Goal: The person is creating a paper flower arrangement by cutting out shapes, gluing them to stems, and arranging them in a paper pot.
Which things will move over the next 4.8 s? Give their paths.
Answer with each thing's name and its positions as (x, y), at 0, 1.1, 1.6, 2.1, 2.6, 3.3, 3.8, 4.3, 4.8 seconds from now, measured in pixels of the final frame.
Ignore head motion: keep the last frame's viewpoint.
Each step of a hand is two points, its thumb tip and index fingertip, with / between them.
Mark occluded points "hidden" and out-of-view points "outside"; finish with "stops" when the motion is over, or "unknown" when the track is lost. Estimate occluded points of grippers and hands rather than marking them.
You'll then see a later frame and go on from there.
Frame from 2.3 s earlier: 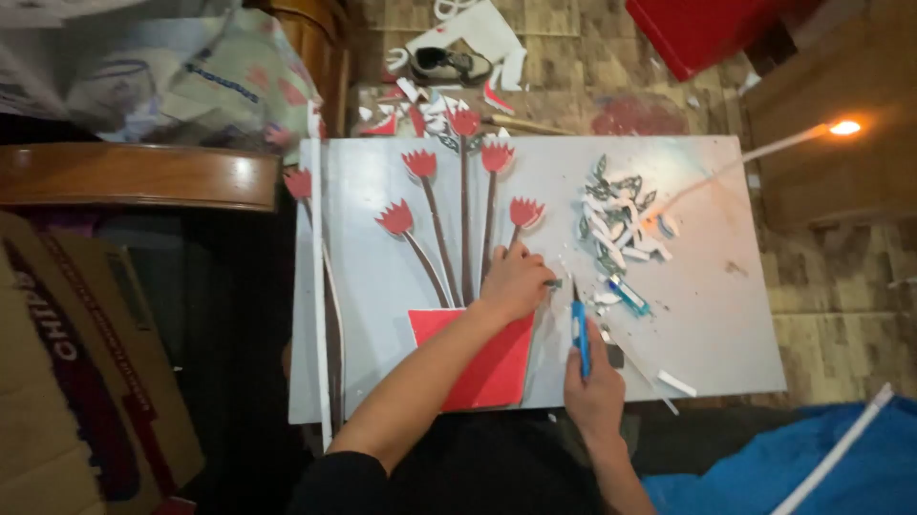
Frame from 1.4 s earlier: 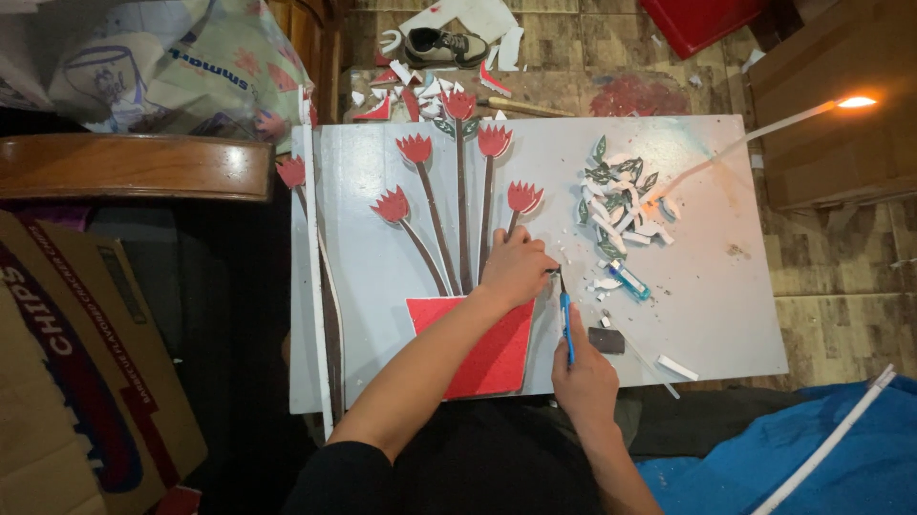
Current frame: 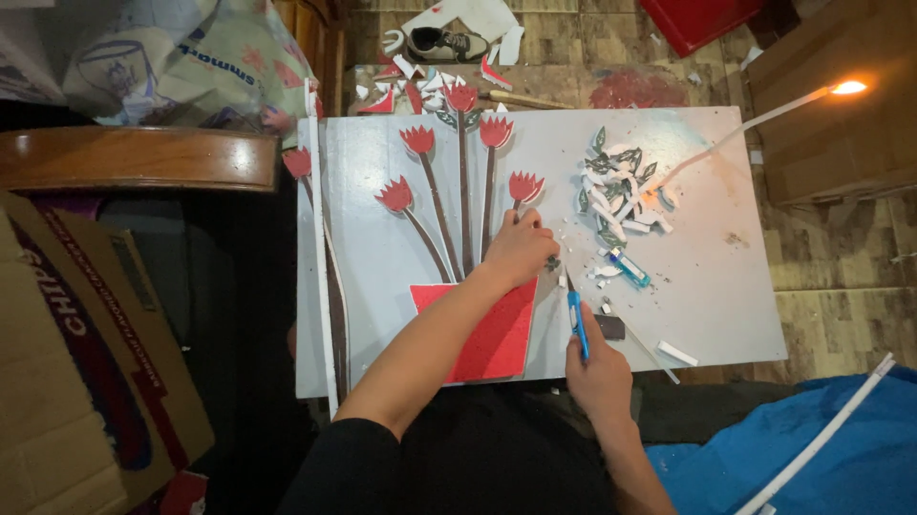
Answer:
blue utility knife: (576, 312) (578, 316) (578, 297) (569, 295) (566, 295) (564, 292) (566, 294) (564, 287) (570, 314)
green leaf cutout: (553, 263) (499, 167) (555, 243) (552, 248) hidden hidden hidden hidden hidden
left hand: (534, 252)/(542, 263) (491, 168)/(496, 170) (550, 237)/(547, 240) (550, 239)/(547, 247) (550, 239)/(546, 247) (555, 242)/(545, 247) (552, 241)/(545, 246) (553, 241)/(545, 246) (540, 238)/(554, 243)
right hand: (574, 341)/(585, 302) (575, 339)/(586, 306) (575, 322)/(583, 289) (567, 320)/(574, 285) (562, 320)/(571, 284) (561, 315)/(571, 279) (563, 319)/(570, 281) (560, 310)/(567, 274) (569, 341)/(578, 302)

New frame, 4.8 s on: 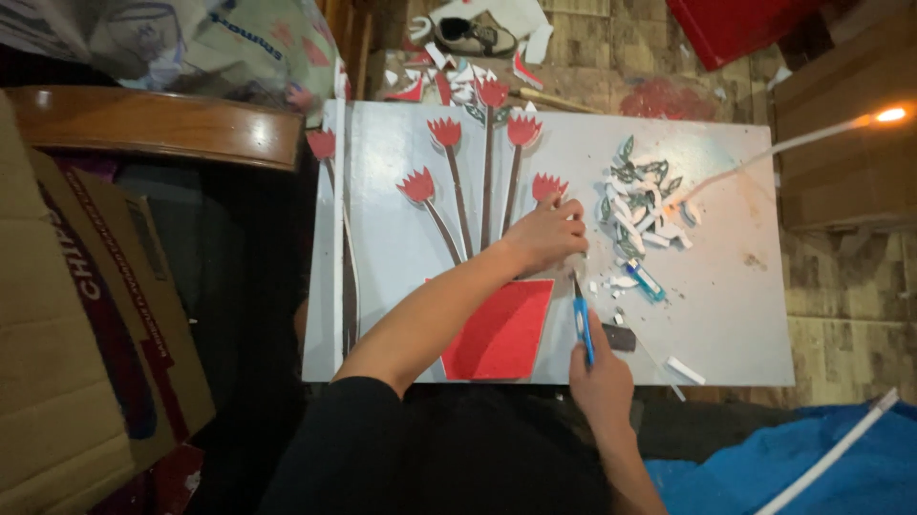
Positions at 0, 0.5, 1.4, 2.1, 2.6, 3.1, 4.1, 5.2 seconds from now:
blue utility knife: (583, 320) (594, 295) (589, 297) (590, 296) (657, 258) (611, 180) (615, 259) (613, 300)
left hand: (558, 241)/(572, 248) (501, 158)/(508, 154) (490, 151)/(516, 137) (512, 147)/(513, 135) (430, 267)/(431, 264) (423, 286)/(419, 269) (507, 283)/(510, 268) (559, 239)/(563, 235)
right hand: (580, 347)/(592, 309) (579, 311)/(603, 291) (575, 312)/(596, 293) (575, 311)/(598, 295) (634, 272)/(645, 277) (605, 207)/(623, 196) (583, 268)/(587, 259) (611, 323)/(618, 304)

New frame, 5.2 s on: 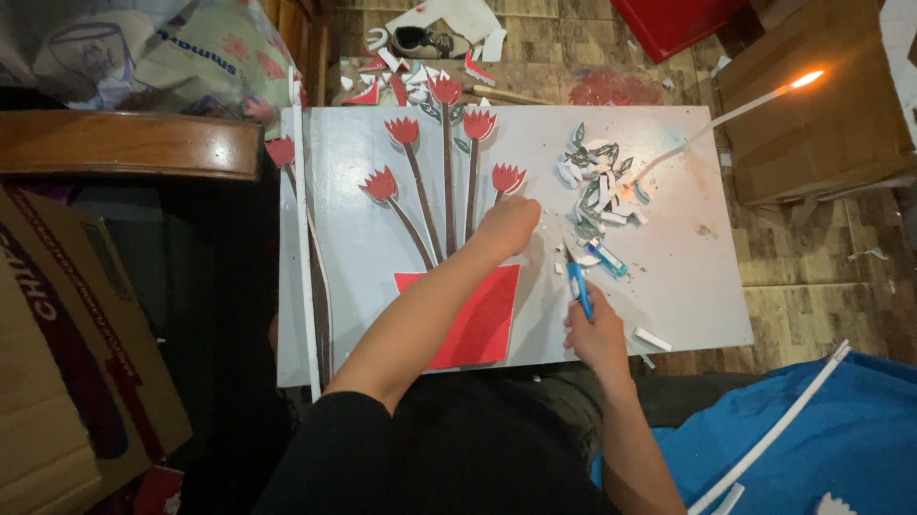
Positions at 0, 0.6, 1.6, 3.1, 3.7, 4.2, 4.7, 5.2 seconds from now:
blue utility knife: (577, 282) (579, 291) (554, 286) (543, 279) (554, 304) (553, 304) (556, 304) (604, 261)
green leaf cutout: hidden hidden (539, 239) hidden (536, 244) (543, 249) (552, 255) (562, 262)
left hand: (525, 231)/(528, 227) (525, 221)/(531, 226) (529, 252)/(528, 247) (529, 248)/(527, 253) (526, 251)/(534, 244) (504, 177)/(509, 179) (530, 225)/(542, 228) (555, 271)/(570, 265)
right hand: (577, 304)/(583, 286) (577, 311)/(587, 292) (552, 310)/(564, 273) (540, 311)/(552, 270) (549, 330)/(561, 290) (548, 326)/(561, 289) (552, 324)/(564, 289) (568, 272)/(589, 264)

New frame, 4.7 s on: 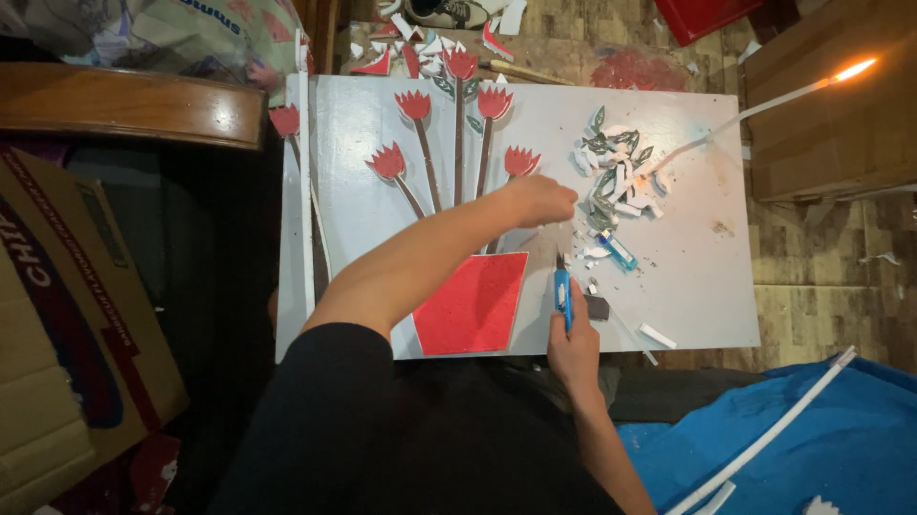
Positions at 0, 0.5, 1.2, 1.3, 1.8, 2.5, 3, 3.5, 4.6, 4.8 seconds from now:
blue utility knife: (563, 295) (617, 253) (612, 254) (605, 256) (606, 252) (560, 296) (555, 292) (557, 293) (554, 285) (554, 285)
green leaf cutout: (562, 244) (573, 252) (561, 263) (564, 259) (574, 259) (546, 240) stops
left hand: (542, 211)/(554, 215) (565, 261)/(582, 256) (555, 274)/(571, 272) (562, 278)/(580, 274) (577, 262)/(580, 257) (560, 238)/(563, 231) (560, 236)/(561, 233) (554, 245)/(563, 235) stops
right hand: (558, 315)/(573, 279) (578, 263)/(601, 256) (573, 268)/(596, 261) (565, 271)/(588, 262) (559, 262)/(588, 258) (557, 317)/(567, 286) (551, 310)/(561, 280) (552, 311)/(563, 281) stops

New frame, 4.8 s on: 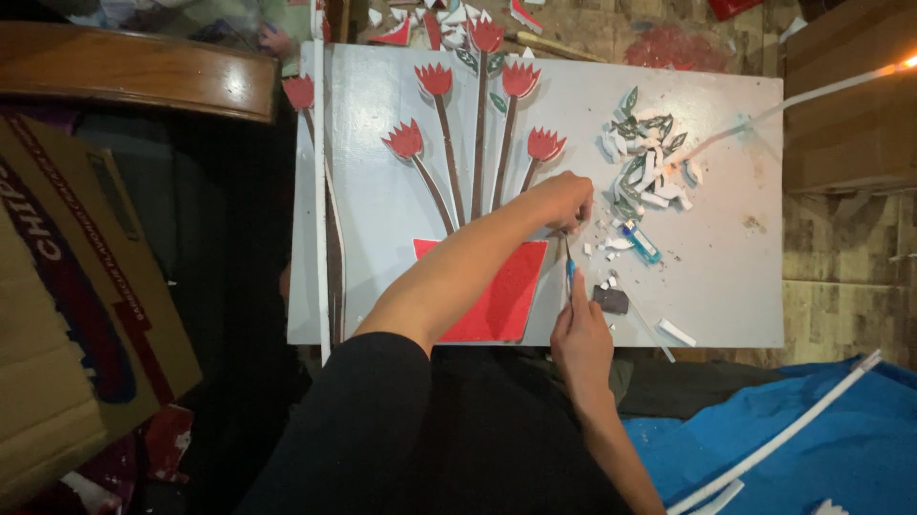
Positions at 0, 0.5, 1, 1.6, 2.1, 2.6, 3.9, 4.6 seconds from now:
blue utility knife: (570, 275) (582, 304) (600, 278) (595, 293) stops
green leaf cutout: (563, 230) (564, 231) (574, 230) (558, 241) (570, 104) (535, 110) (532, 103) (523, 106)
left hand: (573, 235)/(584, 223) (574, 231)/(586, 218) (592, 251)/(604, 216) (471, 223)/(465, 191) (387, 191)/(401, 204) (393, 204)/(400, 211) stops
right hand: (572, 309)/(579, 271) (585, 335)/(591, 295) (596, 283)/(608, 262) (561, 249)/(561, 232) (572, 117)/(572, 97) (539, 122)/(533, 106) (526, 118)/(540, 93) (587, 116)/(604, 95)

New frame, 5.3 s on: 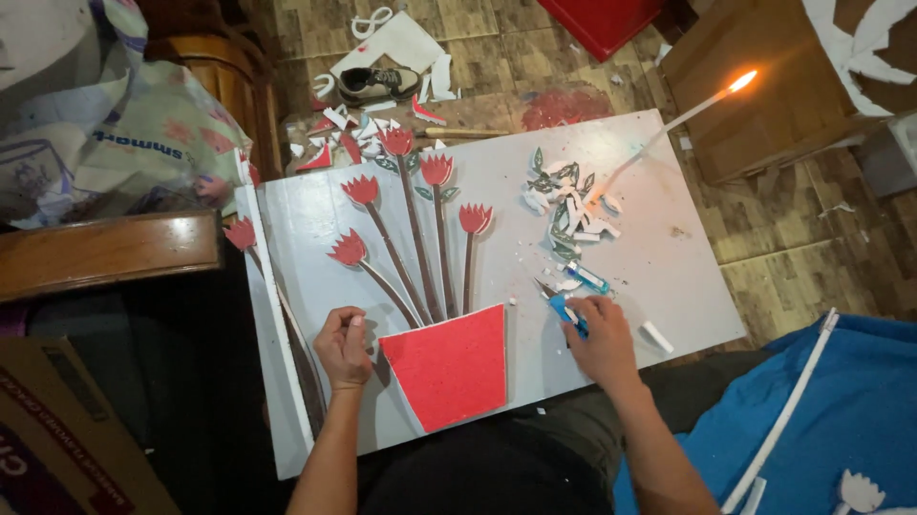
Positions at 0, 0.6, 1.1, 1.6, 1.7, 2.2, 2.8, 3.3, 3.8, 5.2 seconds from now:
blue utility knife: (563, 309) (578, 352) (578, 352) (566, 334) (568, 336) (569, 334) (552, 351) (534, 367) (564, 352) (522, 317)
green leaf cutout: (565, 249) (569, 248) (507, 289) (503, 277) (505, 281) (507, 282) (507, 278) (506, 265) (511, 275) (514, 280)
left hand: (357, 318)/(364, 318) (361, 315)/(367, 316) (335, 309)/(357, 314) (491, 275)/(501, 268) (498, 274)/(507, 272) (497, 274)/(500, 274) (497, 280)/(497, 278) (495, 275)/(496, 272) (500, 281)/(503, 280) (502, 277)/(501, 287)
right hand: (565, 324)/(567, 303) (566, 252)/(561, 244) (513, 297)/(516, 286) (580, 338)/(587, 324) (580, 350)/(589, 329) (580, 350)/(585, 327) (561, 362)/(561, 347) (551, 374)/(547, 357) (575, 357)/(570, 344) (533, 339)/(535, 304)

